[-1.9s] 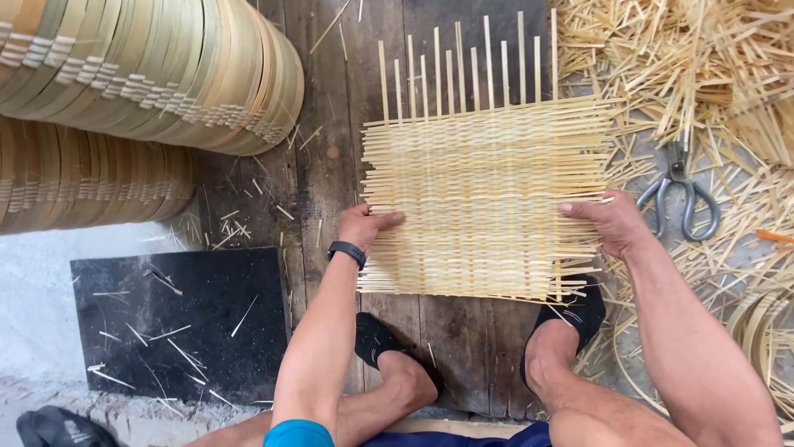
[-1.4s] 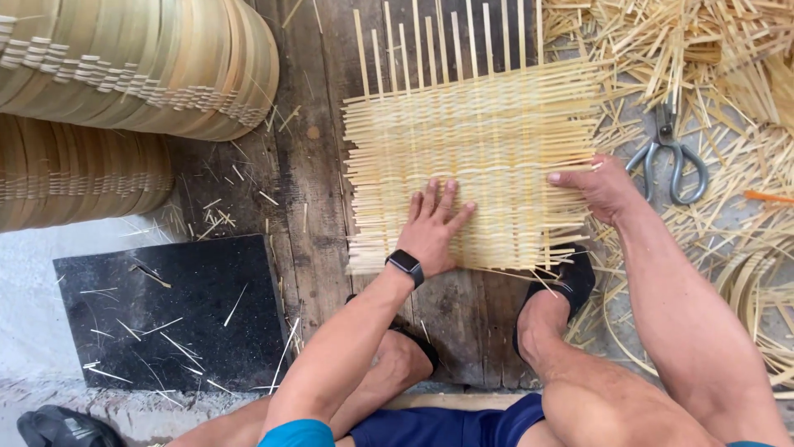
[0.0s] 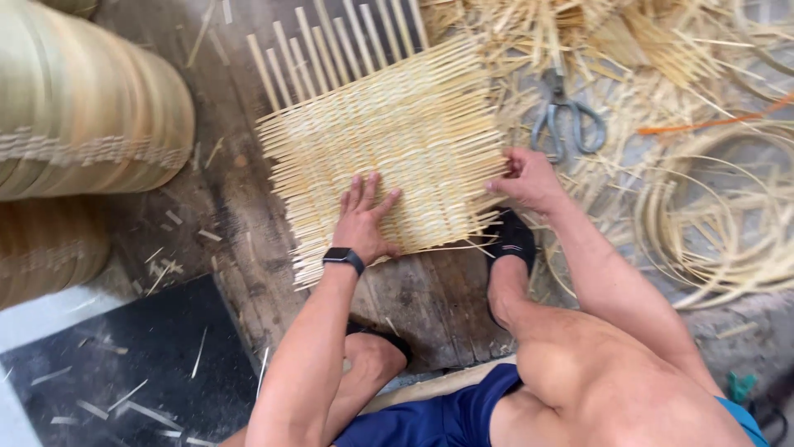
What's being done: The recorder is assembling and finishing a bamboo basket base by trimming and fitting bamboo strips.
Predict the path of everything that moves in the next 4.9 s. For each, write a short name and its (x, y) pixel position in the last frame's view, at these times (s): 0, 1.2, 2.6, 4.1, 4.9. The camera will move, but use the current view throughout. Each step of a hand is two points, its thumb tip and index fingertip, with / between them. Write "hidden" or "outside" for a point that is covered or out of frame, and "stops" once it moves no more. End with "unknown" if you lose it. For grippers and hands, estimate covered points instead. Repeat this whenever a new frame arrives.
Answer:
thin bamboo hoop: hidden (620, 249) (559, 184) (577, 167) (675, 203)
bamboo rim hoop: hidden hidden hidden (789, 204) outside
left hand: (398, 258)/(401, 191) (427, 159)/(450, 146) (396, 172)/(420, 166) (434, 169)/(448, 163) (556, 191)/(562, 188)

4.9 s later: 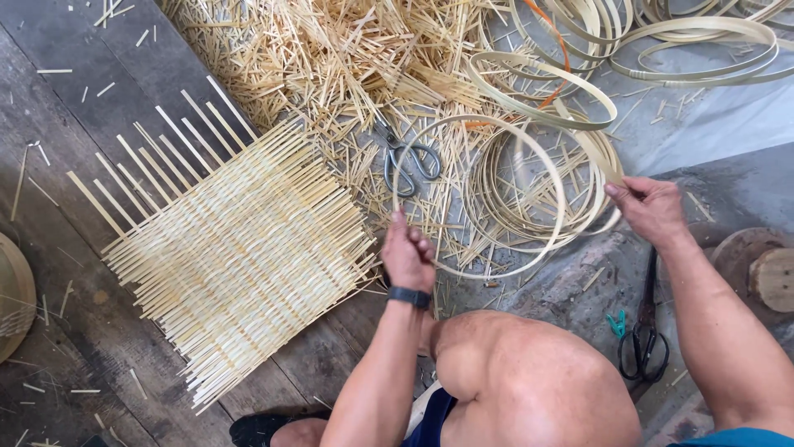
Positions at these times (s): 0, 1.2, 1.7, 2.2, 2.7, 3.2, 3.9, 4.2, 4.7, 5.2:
woven bamboo mat: (242, 258) (242, 258) (242, 258) (242, 258) (242, 258) (242, 258) (242, 258) (242, 258) (242, 258) (222, 254)
thin bamboo hoop: (479, 196) (478, 135) stops
bamboo rim hoop: (573, 174) (236, 223) (223, 233) (217, 225) (125, 261) (229, 261) (251, 261) (252, 258) (259, 255) (234, 257)
left hand: (397, 218)/(406, 213) (89, 289)/(124, 262) (130, 332)/(158, 332) (120, 349)/(154, 358) (210, 326)/(189, 321) (156, 322)/(140, 315) (190, 316)/(181, 317) (193, 314)/(184, 315) (201, 311)/(196, 312) (180, 236)/(160, 227)
right hand: (607, 189)/(607, 181) (324, 152)/(321, 125) (301, 140)/(303, 175) (332, 170)/(329, 195) (205, 223)/(189, 208) (285, 208)/(283, 197) (307, 215)/(311, 206) (307, 213)/(310, 203) (317, 214)/(318, 205) (269, 346)/(224, 290)

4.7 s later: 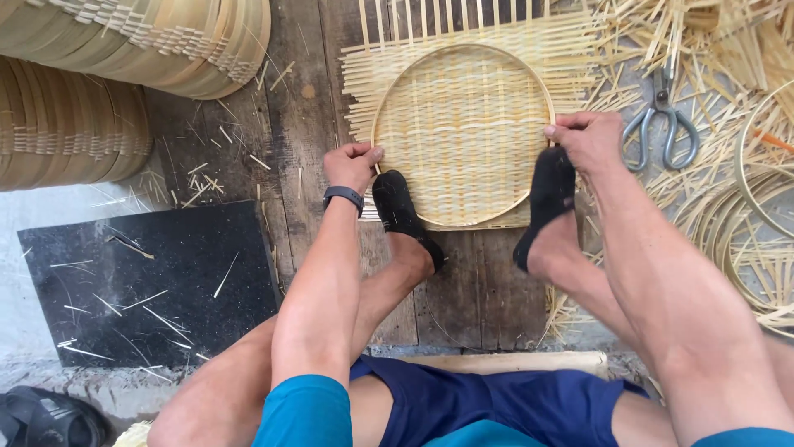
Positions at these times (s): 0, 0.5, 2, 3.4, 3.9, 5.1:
woven bamboo mat: (463, 127) (462, 116) (460, 146) (448, 138) (467, 125) (468, 147)
round wooden mold with two handles: hidden hidden hidden hidden (468, 95) (467, 141)
gray metal scissors: (661, 118) (661, 118) (661, 118) (661, 118) (661, 118) (620, 190)
left hand: (380, 152)/(373, 149) (429, 70)/(414, 48) (452, 44)/(435, 76) (354, 132)/(349, 137) (319, 109)/(345, 100) (501, 154)/(429, 95)
right hand: (548, 132)/(555, 124) (442, 227)/(439, 150) (515, 46)/(520, 75) (563, 151)/(566, 148) (629, 83)/(593, 99) (594, 204)/(605, 217)

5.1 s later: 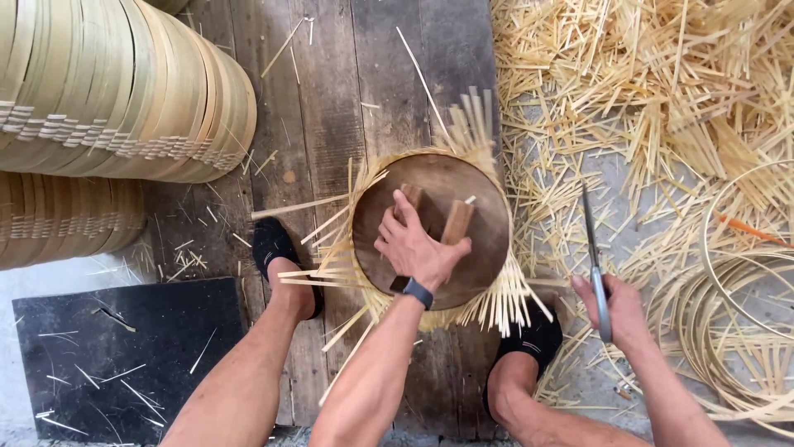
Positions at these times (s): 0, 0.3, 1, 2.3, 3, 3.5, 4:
bamboo rim hoop: (431, 231) (437, 230) (443, 232) (437, 242) (444, 246) stops
round wooden mold with two handles: (431, 230) (437, 230) (443, 232) (437, 242) (444, 246) stops
gray metal scissors: (595, 271) (580, 245) (538, 207) (541, 208) (531, 206) stops
left hand: (465, 240)/(391, 190) (472, 248)/(412, 187) (475, 249)/(414, 186) (475, 229)/(452, 205) (485, 245)/(467, 221) (488, 261)/(470, 239) (480, 238)/(416, 208)
right hand: (573, 281)/(588, 293) (561, 255)/(580, 256) (545, 219)/(573, 209) (545, 220)/(578, 208) (541, 216)/(561, 210) (534, 219)/(556, 205) (536, 219)/(564, 195)

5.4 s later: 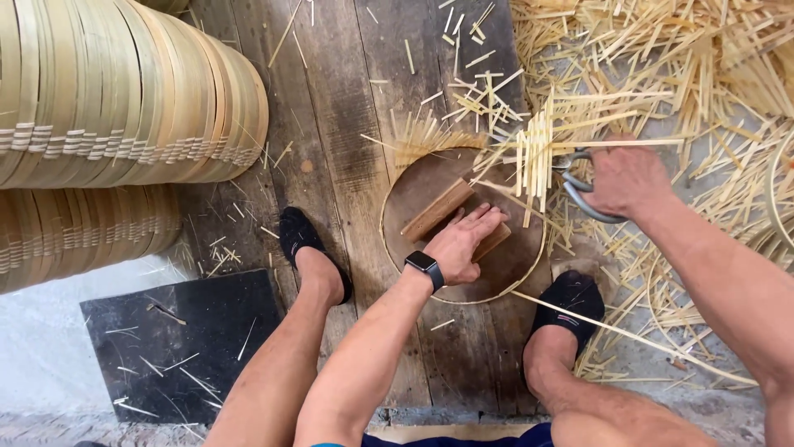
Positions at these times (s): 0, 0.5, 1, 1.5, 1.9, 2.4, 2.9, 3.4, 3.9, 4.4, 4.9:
gray metal scissors: (568, 174) (560, 178) (564, 187) (532, 177) (533, 177) (545, 175) (702, 113) (708, 117) (648, 143) stops
left hand: (468, 264)/(505, 215) (490, 226)/(472, 193) (500, 224)/(482, 203) (510, 245)/(491, 224) (514, 263)/(493, 244) (505, 272)/(485, 257) (452, 190)/(426, 139) (470, 87)/(458, 84) (496, 171)/(482, 160) (478, 160)/(468, 145) (398, 205)/(390, 204)
right hand: (565, 180)/(601, 160) (564, 186)/(587, 160) (571, 182)/(590, 160) (568, 197)/(577, 160) (570, 195)/(582, 158) (571, 180)/(587, 164) (667, 131)/(686, 155) (670, 151)/(700, 160) (542, 230)/(550, 222) (541, 234)/(554, 234) (534, 248)/(549, 242)

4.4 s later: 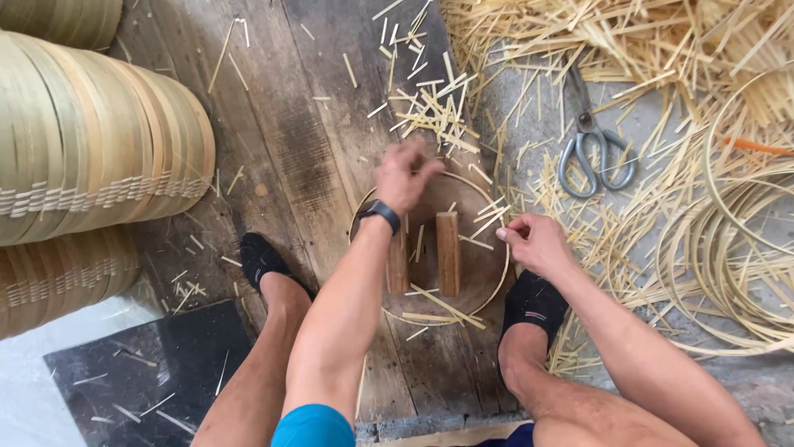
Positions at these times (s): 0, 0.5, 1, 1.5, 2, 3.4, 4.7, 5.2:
woven bamboo mat: hidden hidden hidden hidden hidden hidden (393, 205) (368, 225)
bamboo rim hoop: (429, 248) (429, 249) (435, 243) (427, 217) (425, 209) (422, 199) (394, 204) (370, 223)
round wooden mold with two handles: (429, 248) (429, 249) (435, 243) (427, 217) (425, 209) (422, 199) (491, 243) (575, 223)
left hand: (430, 168)/(419, 154) (359, 220)/(352, 220) (368, 280)/(378, 284) (387, 280)/(398, 276) (409, 278)/(407, 269) (414, 268)/(413, 260) (331, 212)/(345, 189) (270, 213)/(286, 211)
right hand: (500, 234)/(513, 233) (493, 250)/(508, 242) (503, 252)/(504, 249) (490, 250)/(485, 232) (488, 247)/(501, 259) (531, 228)/(529, 239) (529, 269)/(520, 253) (614, 256)/(606, 234)

